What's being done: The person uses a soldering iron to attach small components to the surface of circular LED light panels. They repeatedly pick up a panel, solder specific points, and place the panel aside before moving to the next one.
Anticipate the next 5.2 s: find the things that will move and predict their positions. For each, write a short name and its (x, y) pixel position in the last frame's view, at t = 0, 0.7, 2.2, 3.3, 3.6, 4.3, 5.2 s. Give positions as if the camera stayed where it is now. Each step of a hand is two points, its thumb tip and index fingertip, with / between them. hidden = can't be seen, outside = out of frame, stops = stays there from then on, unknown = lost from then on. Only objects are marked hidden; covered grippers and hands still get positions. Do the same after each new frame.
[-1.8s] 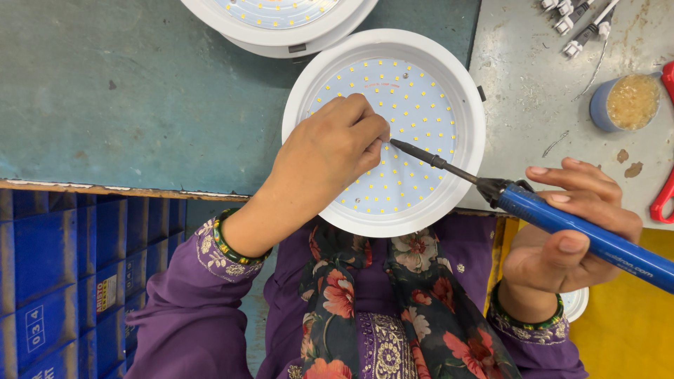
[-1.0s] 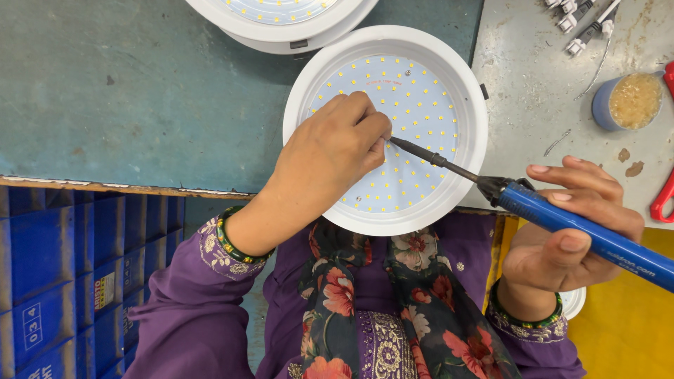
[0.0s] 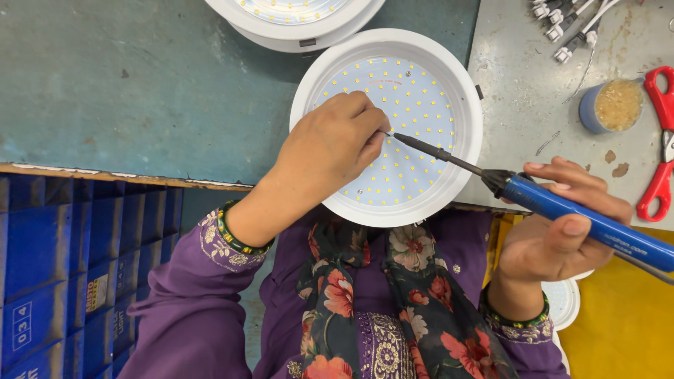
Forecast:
blue soldering iron: (518, 188) (516, 189) (647, 204) (659, 220) outside (648, 244) (629, 219)
round white LED panel: (291, 4) (291, 4) (291, 4) (291, 4) (291, 4) outside (419, 113)
left hand: (380, 136)/(381, 130) (384, 136)/(380, 129) (358, 218)/(381, 177) unknown
right hand: (576, 220)/(577, 189) (571, 221)/(566, 192) outside/(659, 212) outside/(655, 196) outside outside outside/(640, 233)

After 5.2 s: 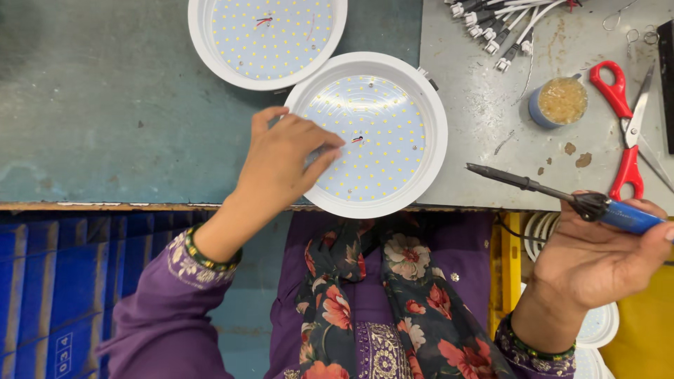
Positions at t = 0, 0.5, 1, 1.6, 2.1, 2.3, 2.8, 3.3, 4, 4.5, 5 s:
blue soldering iron: (608, 211) (603, 217) (497, 144) (491, 149) (542, 177) (559, 183) (541, 209) (532, 205) (522, 203) (477, 211) (449, 214)
round white LED panel: (363, 136) (358, 138) (356, 140) (354, 163) (346, 166) (344, 158) stops
left hand: (334, 156)/(335, 145) (346, 141)/(350, 138) (344, 142)/(341, 131) (342, 177)/(344, 169) (351, 175)/(348, 166) (344, 166)/(344, 159) (349, 168)/(343, 161) (348, 164)/(345, 157) (348, 167)/(347, 163) (347, 172)/(345, 165) (354, 179)/(352, 163)
right hand: (665, 242)/(623, 224) (662, 250)/(621, 229) (540, 172)/(502, 152) (536, 166)/(497, 154) (589, 196)/(540, 187) (604, 208)/(552, 200) (598, 249)/(565, 202) (589, 245)/(564, 200) (581, 240)/(553, 198) (519, 244)/(522, 212) (484, 248)/(494, 215)

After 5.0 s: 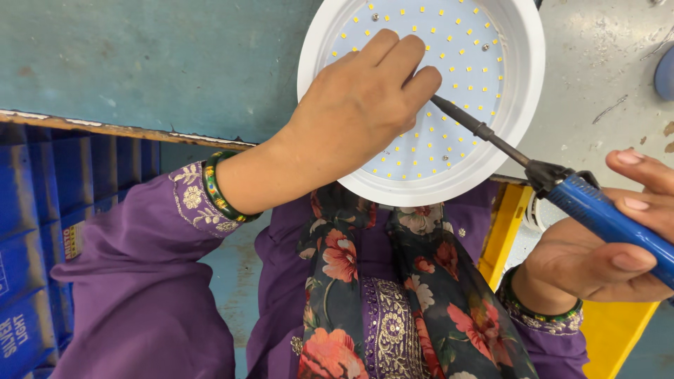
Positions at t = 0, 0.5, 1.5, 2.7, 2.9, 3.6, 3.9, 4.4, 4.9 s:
blue soldering iron: (567, 192) (562, 186) (566, 185) outside outside outside outside outside outside
round white LED panel: (421, 86) (421, 86) (421, 86) (421, 86) (413, 37) (407, 62) (473, 27) (421, 41) (426, 27)
left hand: (407, 107)/(416, 83) (409, 99)/(410, 90) (409, 96)/(412, 89) (443, 154)/(458, 83) (441, 167)/(486, 113) (280, 13)/(321, 23) (413, 219)/(509, 100) (384, 171)/(430, 160) (444, 19)/outside
right hand: (641, 258)/(637, 206) (630, 246)/(632, 205) (636, 246)/(637, 200) outside outside outside outside outside outside

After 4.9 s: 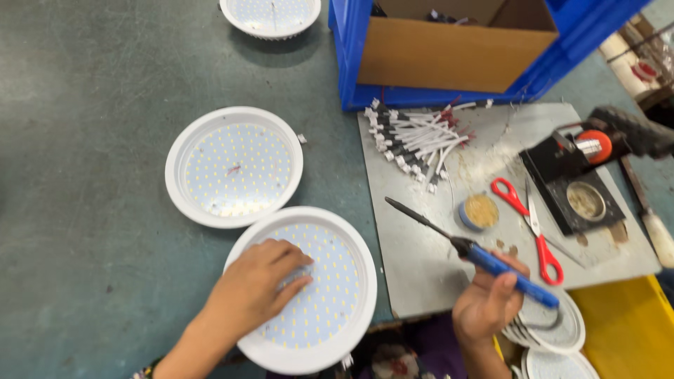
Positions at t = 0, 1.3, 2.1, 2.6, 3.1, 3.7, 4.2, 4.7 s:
blue soldering iron: (473, 253) (472, 260) (472, 276) (469, 259) (480, 270) (479, 269) (454, 268) (458, 249)
round white LED panel: (300, 290) (322, 299) (312, 303) (332, 298) (338, 300) (337, 301) (344, 299) (372, 302)
left hand: (305, 285)/(304, 265) (318, 272)/(315, 256) (316, 266)/(311, 251) (318, 322)/(315, 310) (334, 320)/(330, 316) (329, 313)/(326, 302) (354, 298)/(352, 290) (373, 304)/(372, 293)
right hand: (519, 281)/(503, 260) (509, 286)/(492, 261) (487, 291)/(487, 270) (496, 281)/(490, 251) (510, 297)/(511, 268) (514, 295)/(511, 270) (495, 298)/(482, 270) (503, 278)/(477, 251)

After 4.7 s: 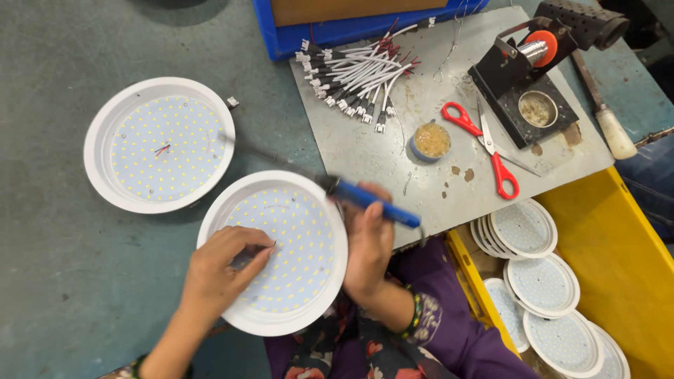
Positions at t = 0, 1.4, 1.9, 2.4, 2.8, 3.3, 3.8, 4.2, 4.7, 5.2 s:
blue soldering iron: (340, 188) (367, 272) (342, 270) (342, 270) (344, 270) (334, 275) (343, 272) (340, 274) (337, 275) (326, 281)
left hand: (269, 254)/(267, 245) (261, 270)/(256, 264) (263, 273)/(255, 267) (263, 274)/(256, 265) (264, 276)/(257, 262) (261, 275)/(257, 263) (263, 278)/(254, 269) (264, 279)/(257, 268) (260, 276)/(261, 263) (259, 274)/(258, 265)
right hand: (380, 209)/(362, 187) (396, 289)/(402, 257) (368, 286)/(375, 253) (365, 285)/(375, 254) (366, 284)/(378, 254) (350, 288)/(369, 258) (361, 284)/(378, 255) (357, 287)/(374, 257) (354, 290)/(371, 259) (341, 296)/(359, 265)

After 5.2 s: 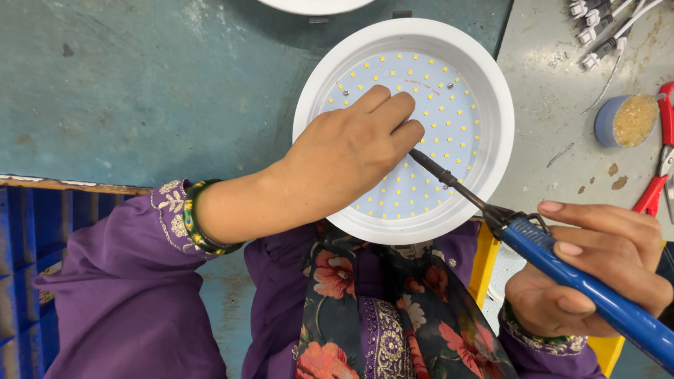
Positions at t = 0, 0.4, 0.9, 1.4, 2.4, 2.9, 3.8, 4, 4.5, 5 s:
blue soldering iron: (520, 233) (562, 251) (631, 221) (633, 232) (615, 238) (624, 239) (608, 211) (605, 212) (600, 216) (600, 220)
round white LED panel: (403, 132) (403, 132) (403, 132) (460, 128) hidden hidden hidden hidden hidden hidden
round white LED panel: (315, 2) (315, 2) (315, 2) (315, 2) (315, 2) outside (446, 165) (436, 132) (424, 119) (425, 113)
left hand: (391, 147)/(401, 136) (391, 149)/(402, 138) (419, 136)/(438, 126) (403, 219)/(443, 209) outside (332, 56)/(360, 35) (394, 253)/(413, 230) (319, 199)/(337, 186) (376, 113)/(387, 109) (406, 98)/(393, 88)
right hand: (581, 291)/(590, 248) (646, 328)/(635, 269) outside (667, 269)/(655, 243) (658, 278)/(625, 239) (667, 286)/(634, 251) (654, 259)/(618, 224) (646, 257)/(611, 225) (643, 263)/(612, 230) (644, 265)/(614, 234)

